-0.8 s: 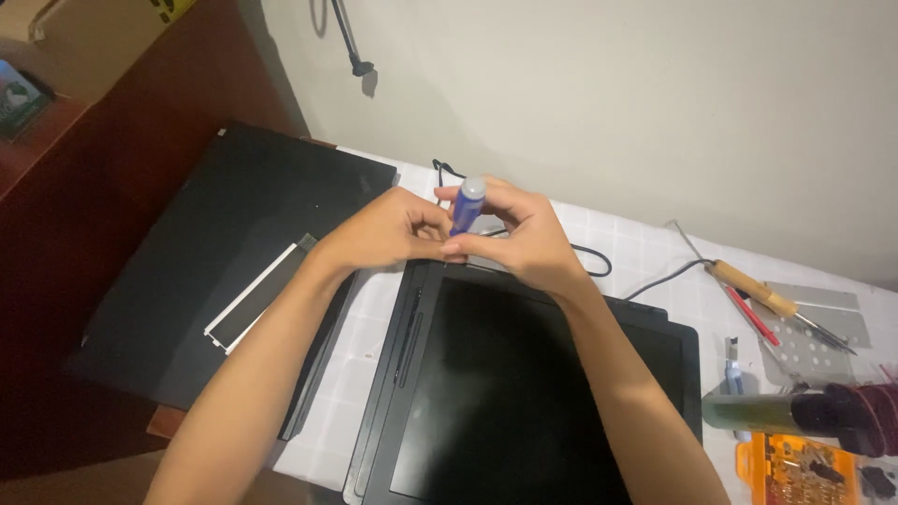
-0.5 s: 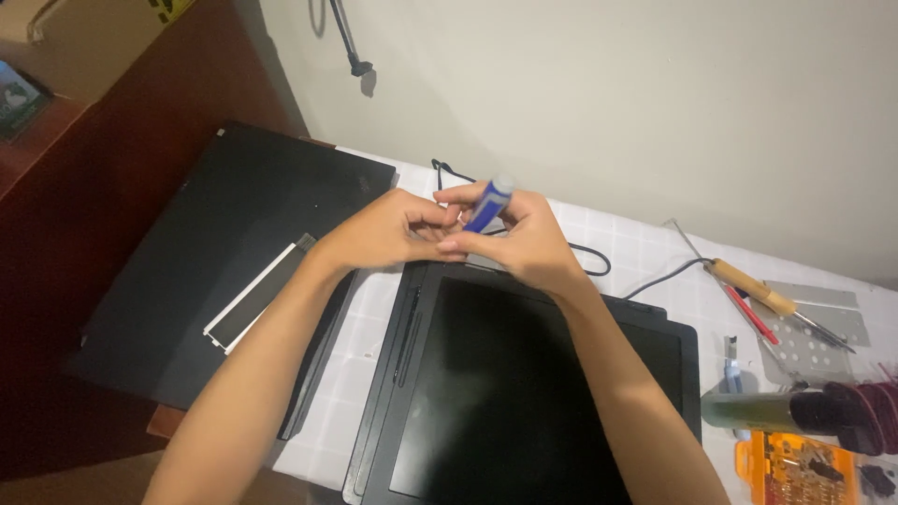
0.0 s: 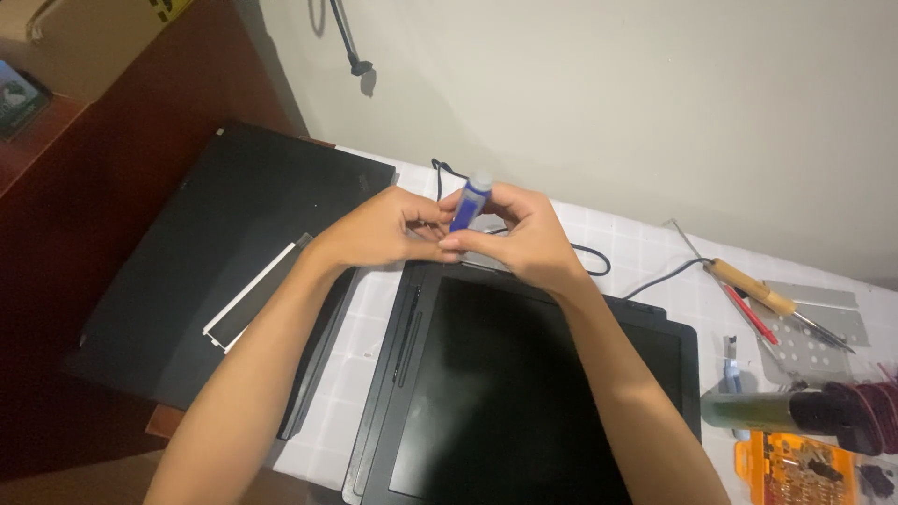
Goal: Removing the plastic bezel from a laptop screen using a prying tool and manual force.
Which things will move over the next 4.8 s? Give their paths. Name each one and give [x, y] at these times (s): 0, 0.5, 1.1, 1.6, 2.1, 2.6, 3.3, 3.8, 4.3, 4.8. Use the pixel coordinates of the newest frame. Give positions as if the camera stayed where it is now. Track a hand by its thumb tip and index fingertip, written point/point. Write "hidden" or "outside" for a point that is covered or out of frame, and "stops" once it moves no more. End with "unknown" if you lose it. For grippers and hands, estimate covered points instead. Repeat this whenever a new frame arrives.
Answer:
blue and grey screwdriver: [467, 210] [472, 209] [461, 176] [477, 180] [371, 107] [352, 161] [367, 164] [438, 196] [413, 184] [418, 148]
left hand: [459, 268]/[465, 247] [461, 255]/[464, 241] [460, 244]/[464, 234] [458, 243]/[463, 234] [427, 158]/[421, 148] [419, 167]/[409, 164] [430, 172]/[425, 170] [481, 213]/[487, 229] [458, 190]/[464, 211] [449, 179]/[454, 195]
right hand: [441, 244]/[444, 201] [440, 251]/[441, 203] [445, 271]/[448, 260] [450, 263]/[456, 264] [449, 259]/[451, 265] [448, 255]/[451, 265] [453, 246]/[460, 255] [764, 462]/[753, 460] [816, 493]/[804, 481] [769, 483]/[748, 467]

